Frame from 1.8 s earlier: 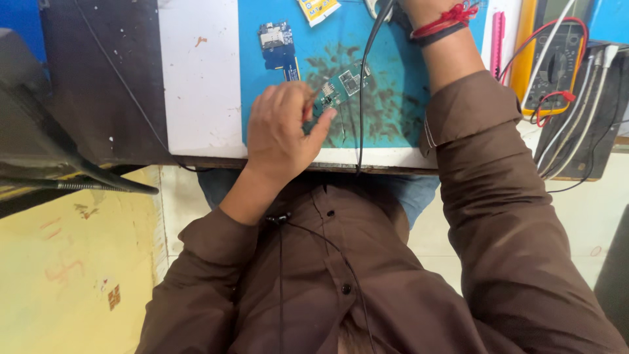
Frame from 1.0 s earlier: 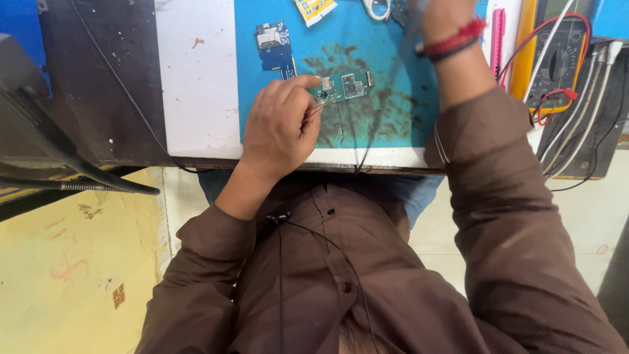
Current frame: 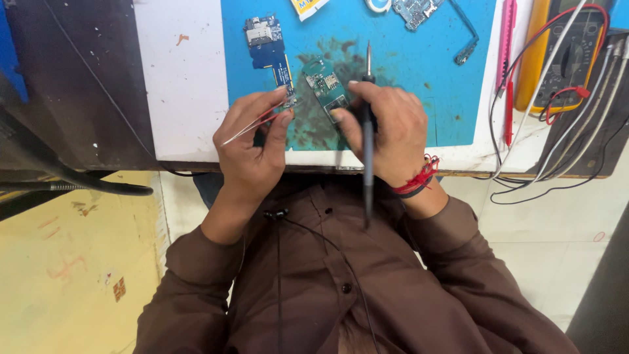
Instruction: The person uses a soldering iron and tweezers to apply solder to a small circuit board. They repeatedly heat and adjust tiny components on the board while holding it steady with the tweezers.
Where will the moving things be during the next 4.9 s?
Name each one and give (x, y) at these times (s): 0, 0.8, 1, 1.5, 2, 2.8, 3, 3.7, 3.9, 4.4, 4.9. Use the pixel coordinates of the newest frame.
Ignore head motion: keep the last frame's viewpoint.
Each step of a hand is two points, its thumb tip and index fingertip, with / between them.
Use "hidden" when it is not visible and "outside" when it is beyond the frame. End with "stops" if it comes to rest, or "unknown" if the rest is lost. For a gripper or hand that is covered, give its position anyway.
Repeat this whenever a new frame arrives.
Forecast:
grey soldering iron: (368, 128) (377, 143) stops
red tweezers: (254, 124) (290, 92) stops
left hand: (288, 112)/(282, 90) (314, 88)/(312, 81) stops
right hand: (338, 112)/(356, 81) (348, 122)/(357, 115) stops

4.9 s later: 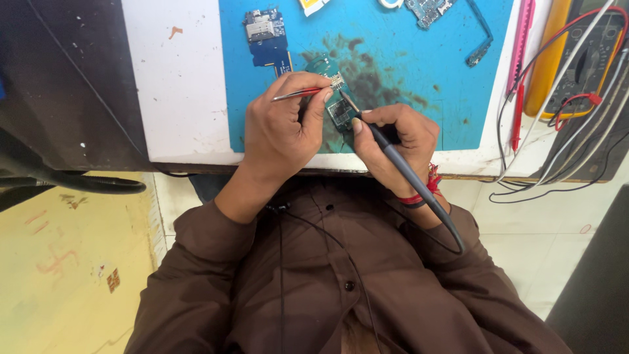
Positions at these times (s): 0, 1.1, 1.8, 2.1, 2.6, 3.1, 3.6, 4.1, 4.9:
grey soldering iron: (387, 147) (429, 136) (387, 144) stops
right hand: (357, 121)/(368, 116) (405, 103)/(415, 104) (358, 118)/(370, 115) stops

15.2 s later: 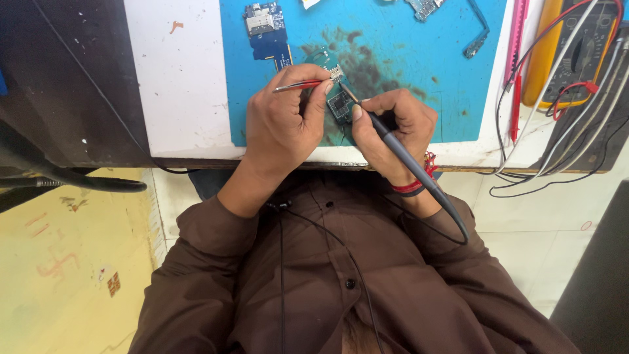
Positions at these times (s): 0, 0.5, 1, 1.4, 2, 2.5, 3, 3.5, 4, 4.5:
grey soldering iron: (386, 137) (385, 138) (386, 138) (386, 138) (397, 130) (357, 128) (366, 129) (365, 105) (371, 111) (421, 131)
red tweezers: (304, 85) (304, 86) (304, 86) (305, 86) (295, 78) (274, 87) (239, 96) (247, 104) (255, 104) (299, 93)
green circuit board: (334, 88) (334, 90) (334, 89) (335, 90) (337, 86) (316, 82) (316, 82) (326, 93) (335, 87) (339, 92)
blue circuit board: (268, 40) (268, 40) (268, 40) (268, 40) (268, 40) (268, 40) (268, 40) (268, 40) (279, 31) (276, 26)
left hand: (329, 82)/(324, 76) (328, 83)/(325, 78) (328, 83)/(324, 78) (329, 84)/(325, 79) (326, 75)/(321, 69) (298, 86)/(299, 75) (257, 94)/(261, 82) (276, 102)/(275, 90) (290, 98)/(284, 85) (330, 92)/(327, 82)
right hand: (358, 107)/(369, 106) (357, 109)/(369, 107) (357, 109)/(368, 107) (358, 109)/(369, 108) (369, 98)/(378, 88) (341, 105)/(344, 82) (352, 114)/(342, 88) (355, 96)/(336, 64) (337, 103)/(361, 67) (395, 101)/(397, 75)

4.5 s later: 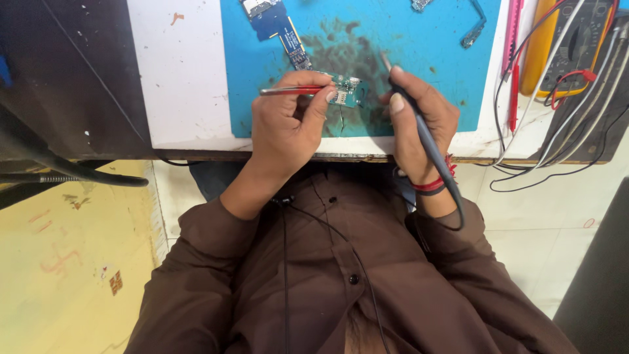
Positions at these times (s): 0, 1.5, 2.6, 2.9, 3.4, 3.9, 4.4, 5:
grey soldering iron: (423, 128) (395, 143) stops
red tweezers: (299, 90) (311, 95) stops
right hand: (397, 98)/(398, 71) (368, 119)/(381, 117) stops

